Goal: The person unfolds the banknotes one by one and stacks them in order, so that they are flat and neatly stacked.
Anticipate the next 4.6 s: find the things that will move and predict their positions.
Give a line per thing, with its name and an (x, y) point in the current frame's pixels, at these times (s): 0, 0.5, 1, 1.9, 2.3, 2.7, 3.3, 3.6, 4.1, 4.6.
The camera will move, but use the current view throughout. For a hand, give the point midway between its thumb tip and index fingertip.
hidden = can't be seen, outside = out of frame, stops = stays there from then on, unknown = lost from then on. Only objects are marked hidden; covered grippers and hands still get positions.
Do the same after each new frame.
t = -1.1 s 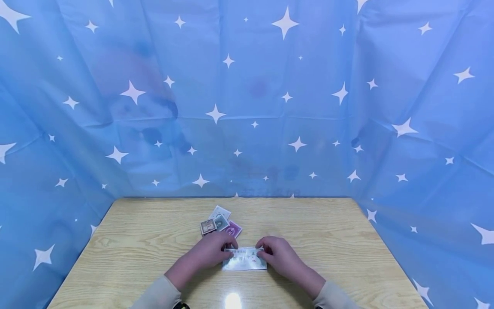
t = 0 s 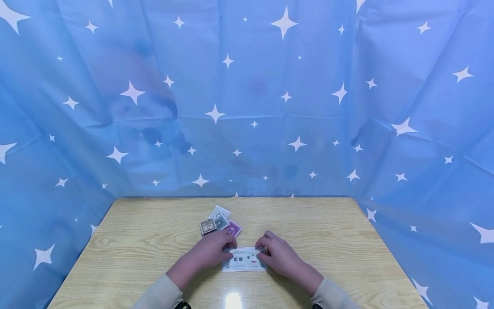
left hand: (240, 253) (237, 241) (226, 224) (220, 208) (222, 210) stops
right hand: (263, 254) (261, 245) (250, 229) (235, 210) (232, 213) stops

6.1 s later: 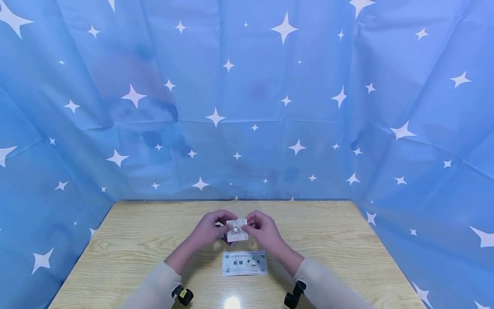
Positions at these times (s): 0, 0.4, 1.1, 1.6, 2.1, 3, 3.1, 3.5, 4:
white and beige banknote: (237, 230) (243, 240) (247, 243) (247, 245) (248, 247) (242, 251) (242, 251) (244, 254) (246, 260)
left hand: (240, 223) (246, 233) (248, 239) (248, 242) (246, 241) (247, 244) (247, 243) (246, 245) (245, 251)
right hand: (249, 225) (255, 235) (260, 238) (260, 240) (261, 241) (263, 243) (264, 243) (266, 244) (265, 250)

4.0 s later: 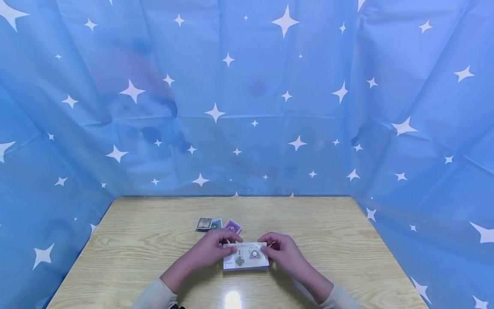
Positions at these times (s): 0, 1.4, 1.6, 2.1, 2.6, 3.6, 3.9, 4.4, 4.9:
left hand: (245, 247) (242, 252) (241, 252) (241, 253) (241, 254) (238, 245) (236, 237) (235, 230) (234, 231)
right hand: (265, 246) (264, 250) (263, 250) (263, 252) (263, 251) (264, 245) (257, 238) (243, 227) (236, 228)

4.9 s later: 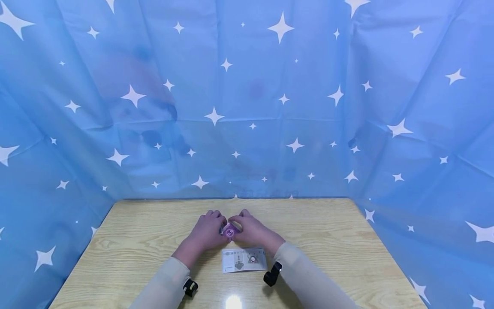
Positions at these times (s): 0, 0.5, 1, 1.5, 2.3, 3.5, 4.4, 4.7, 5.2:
purple banknote: (230, 232) (231, 232) (232, 232) (235, 231) (237, 234) (242, 241) (246, 244) (248, 244) (242, 243)
left hand: (234, 233) (233, 233) (233, 234) (237, 232) (236, 230) (242, 236) (246, 243) stops
right hand: (236, 230) (237, 232) (238, 233) (239, 234) (242, 231) (254, 234) (259, 237) stops

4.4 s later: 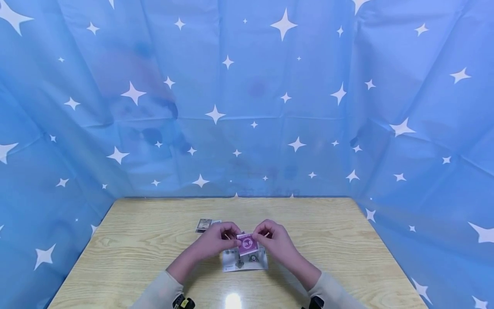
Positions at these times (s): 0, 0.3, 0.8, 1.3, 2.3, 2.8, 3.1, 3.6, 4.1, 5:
purple banknote: (247, 244) (249, 244) (243, 243) (242, 243) (245, 254) (245, 258) stops
left hand: (247, 242) (247, 239) (249, 239) (248, 239) (241, 247) (240, 250) (239, 251) (238, 253) (237, 253) (234, 244)
right hand: (260, 236) (261, 235) (262, 235) (262, 236) (264, 245) (262, 250) (262, 250) (262, 252) (263, 253) (262, 248)

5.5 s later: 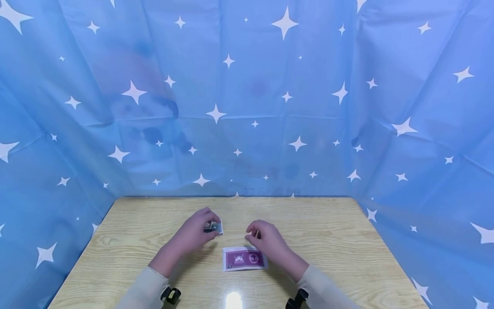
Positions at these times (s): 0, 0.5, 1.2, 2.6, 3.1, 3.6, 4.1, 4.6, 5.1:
dark teal banknote: (216, 227) (216, 227) (216, 227) (220, 228) (224, 225) (228, 222) (233, 227) (237, 230) (241, 231)
left hand: (225, 229) (223, 227) (222, 228) (221, 228) (225, 222) (230, 219) (236, 222) (242, 226) (244, 226)
right hand: (252, 236) (233, 224) (223, 229) (230, 222) (233, 219) (238, 217) (243, 222) (248, 224) (251, 224)

